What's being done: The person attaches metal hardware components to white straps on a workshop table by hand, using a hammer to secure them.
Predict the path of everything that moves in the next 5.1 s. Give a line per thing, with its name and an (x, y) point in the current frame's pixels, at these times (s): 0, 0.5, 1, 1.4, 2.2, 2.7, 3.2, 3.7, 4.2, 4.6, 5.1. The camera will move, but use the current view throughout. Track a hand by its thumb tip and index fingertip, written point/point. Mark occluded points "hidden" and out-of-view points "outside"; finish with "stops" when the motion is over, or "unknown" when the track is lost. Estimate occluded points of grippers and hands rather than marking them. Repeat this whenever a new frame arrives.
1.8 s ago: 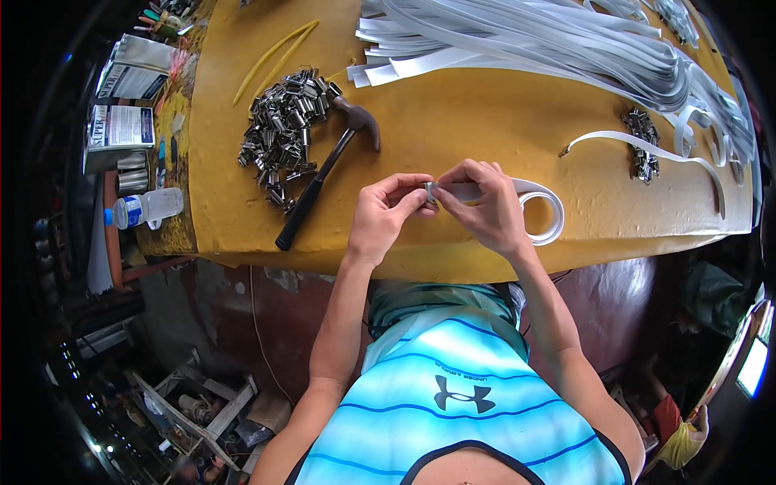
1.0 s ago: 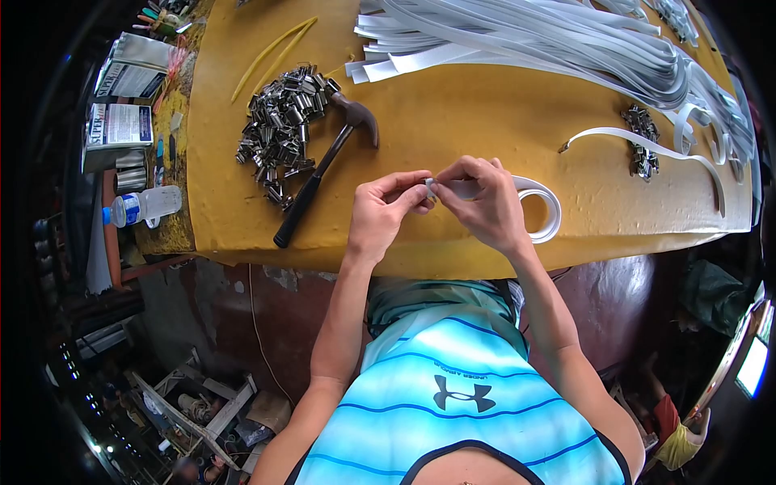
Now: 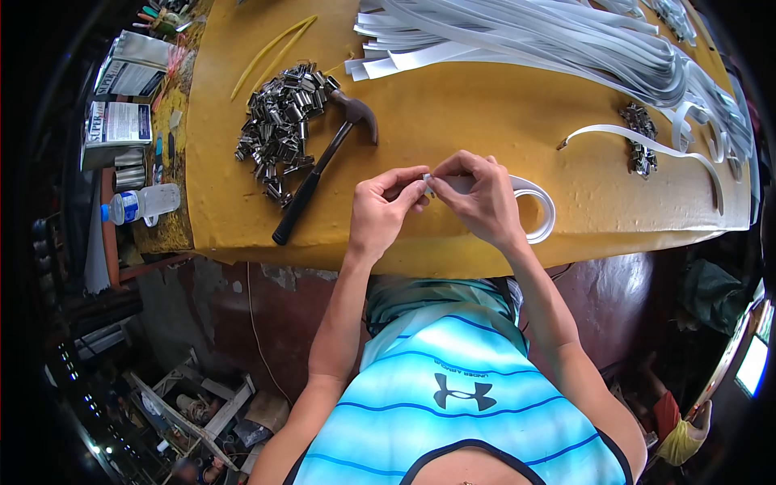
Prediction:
small metal strap clip: (428, 183) (426, 185) (425, 182) (425, 178) (427, 179) (429, 182) (424, 177) (420, 179) (408, 165) (412, 165) (414, 166)
left hand: (423, 184)/(427, 171) (424, 185)/(426, 176) (424, 183)/(427, 176) (427, 178)/(427, 169) (425, 182)/(430, 173) (424, 185)/(423, 173) (420, 183)/(418, 170) (426, 190)/(416, 168) (415, 173)/(407, 155) (394, 175)/(385, 153) (329, 176)/(321, 168)
right hand: (434, 183)/(443, 177) (437, 184)/(439, 180) (439, 189)/(434, 175) (440, 200)/(431, 169) (440, 195)/(431, 178) (435, 176)/(437, 184) (429, 175)/(434, 176) (427, 177)/(432, 177) (439, 176)/(436, 157) (437, 175)/(436, 164) (436, 170)/(433, 158)

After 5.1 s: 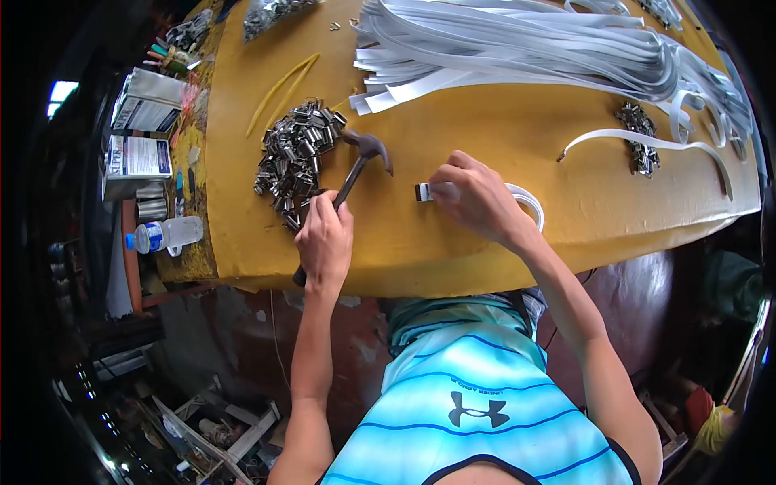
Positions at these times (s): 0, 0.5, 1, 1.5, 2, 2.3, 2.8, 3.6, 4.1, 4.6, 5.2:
claw hammer with black handle: (344, 192) (390, 229) (387, 235) (388, 236) (381, 229) (390, 235) (384, 229) (388, 233) (387, 231) (387, 225) (349, 185)
white strap: (524, 196) (528, 207) (529, 207) (529, 209) (529, 209) (529, 207) (529, 210) (526, 213) (526, 214) (524, 216) (530, 218)
left hand: (343, 206)/(334, 200) (385, 246)/(383, 223) (383, 246)/(382, 218) (383, 251)/(383, 220) (376, 248)/(376, 217) (380, 253)/(383, 224) (376, 248)/(379, 221) (379, 252)/(382, 224) (379, 252)/(381, 224) (381, 246)/(383, 217) (379, 195)/(374, 173)

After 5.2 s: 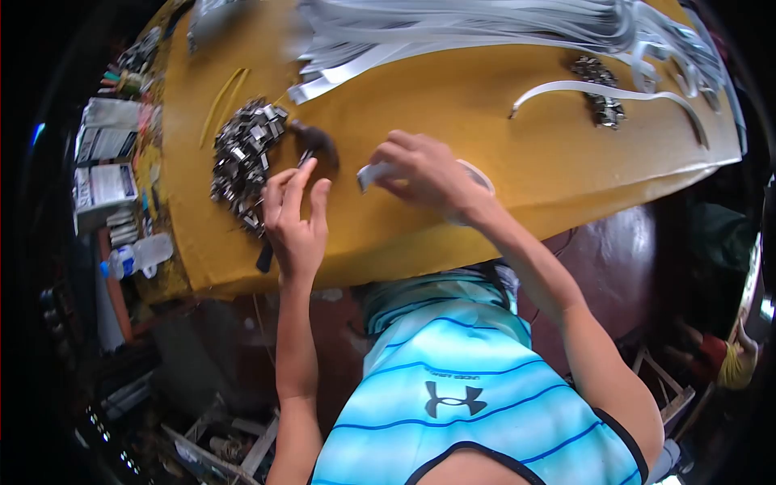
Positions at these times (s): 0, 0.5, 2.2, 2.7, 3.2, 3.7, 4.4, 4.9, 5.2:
white strap: (478, 179) (453, 218) hidden (690, 74) (672, 66) stops
small metal strap clip: (363, 179) (387, 154) hidden hidden hidden hidden hidden hidden hidden
left hand: (323, 181)/(313, 159) (392, 159)/(388, 137) (405, 194)/(409, 187) (402, 198)/(408, 190) (379, 187)/(383, 176) (271, 148)/(273, 139) (322, 78)/(327, 68) (333, 43)/(336, 30) (342, 44)/(343, 31)
right hand: (384, 179)/(382, 166) (396, 157)/(402, 146) unknown

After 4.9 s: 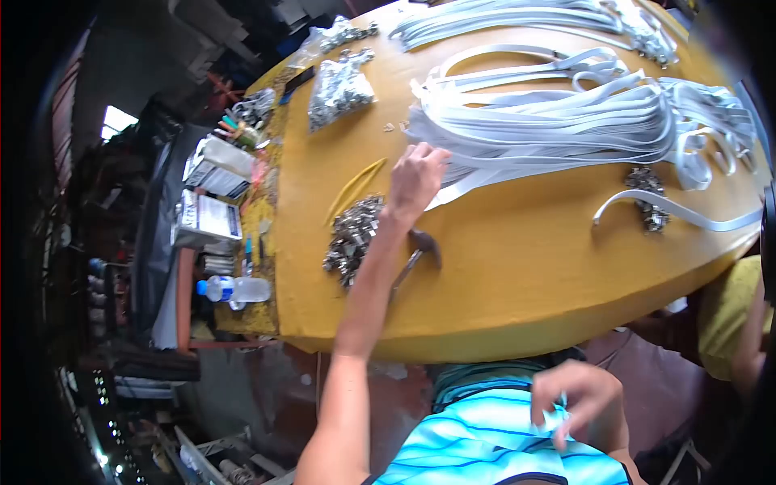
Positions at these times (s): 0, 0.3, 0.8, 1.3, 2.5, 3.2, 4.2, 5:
white strap: hidden (520, 153) (547, 173) (564, 215) (554, 250) stops
small metal strap clip: hidden hidden hidden hidden hidden (427, 271) (475, 270) (468, 289)
left hand: (445, 166)/(447, 155) (449, 165)/(451, 154) (439, 184)/(437, 178) (380, 317)/(374, 297) (402, 270)/(399, 259) (426, 273)/(422, 265) (410, 272)/(407, 260) (465, 291)/(464, 276)
right hand: (551, 431)/(537, 422) (538, 309)/(534, 312) (530, 240)/(514, 237) (621, 184)/(607, 175) (514, 273)/(510, 259) (460, 297)/(456, 279) (476, 278)/(475, 268) (476, 301)/(471, 292)

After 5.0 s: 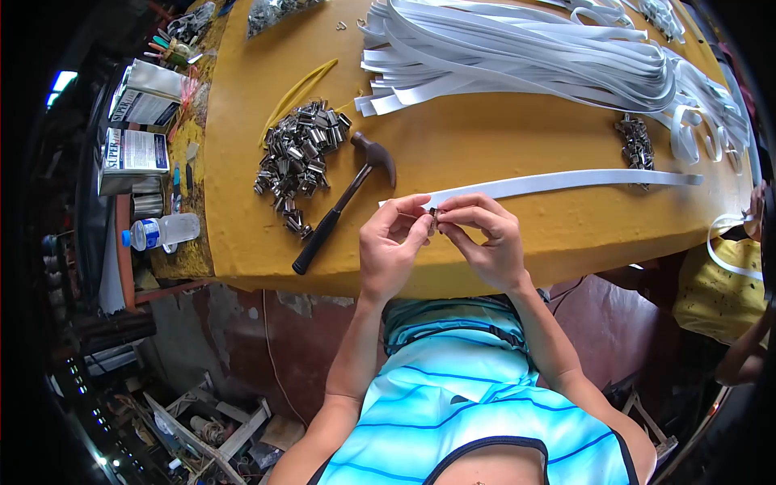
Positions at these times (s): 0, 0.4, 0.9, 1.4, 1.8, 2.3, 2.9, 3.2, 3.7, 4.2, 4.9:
white strap: (546, 182) (546, 182) (527, 188) (526, 193) (532, 190) (534, 191) (538, 196) (539, 196) (541, 195) (544, 205) (551, 203)
small metal strap clip: (433, 217) (412, 217) (358, 223) (381, 220) (386, 221) (392, 220) (402, 220) (405, 219) (410, 219) stops
left hand: (429, 218)/(428, 200) (407, 221)/(406, 207) (350, 223)/(349, 207) (375, 219)/(376, 205) (383, 221)/(385, 206) (389, 221)/(390, 207) (399, 217)/(401, 208) (403, 218)/(403, 209) (409, 218)/(409, 210) stops
right hand: (443, 232)/(439, 222) (435, 219)/(433, 205) (393, 229)/(391, 202) (403, 233)/(398, 212) (407, 232)/(401, 219) (410, 232)/(404, 218) (416, 229)/(409, 217) (420, 232)/(413, 216) (419, 231)/(418, 216) (421, 236)/(417, 225) (417, 218)/(421, 222)

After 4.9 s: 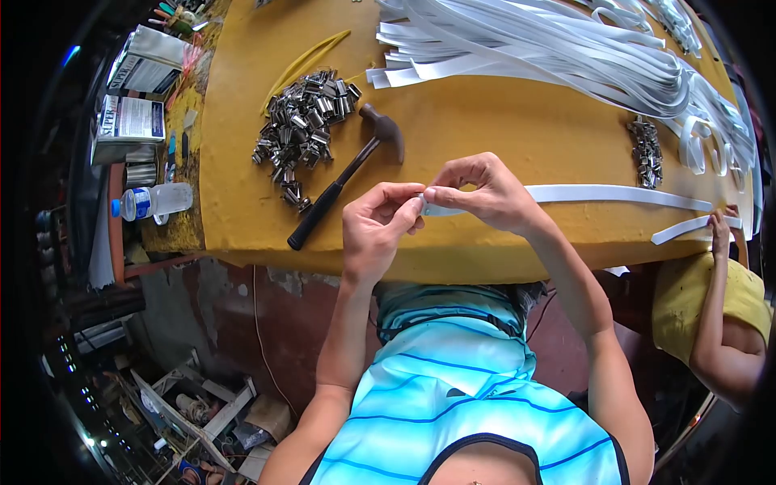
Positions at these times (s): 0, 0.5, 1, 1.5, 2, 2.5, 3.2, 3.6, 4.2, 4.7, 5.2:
claw hammer with black handle: (353, 167) (353, 167) (353, 167) (354, 166) (391, 216) (414, 205) (358, 170) stops
white strap: (567, 193) (567, 191) (564, 191) (577, 185) (582, 185) (582, 185) (588, 192) (571, 183) (611, 136) (639, 133) (623, 131)
small metal strap clip: (423, 201) (425, 193) (423, 195) (434, 175) hidden hidden (425, 197) (454, 173) (494, 140) (523, 117) (520, 115)
left hand: (418, 199)/(422, 189) (426, 199)/(426, 181) (429, 200)/(423, 179) (357, 175)/(347, 161) (387, 224)/(393, 195) (400, 222)/(412, 188) (430, 193)/(431, 175) (367, 193)/(370, 188) (486, 139)/(485, 135) (533, 115)/(528, 98) (403, 89)/(382, 66)
right hand: (427, 196)/(431, 201) (430, 188)/(434, 191) (432, 192)/(436, 191) (463, 184)/(463, 170) (463, 185)/(463, 171) (462, 185)/(461, 170) (462, 213)/(457, 192) (642, 190)/(635, 163) (726, 164)/(735, 137) (646, 181)/(650, 171) (612, 187)/(614, 177)

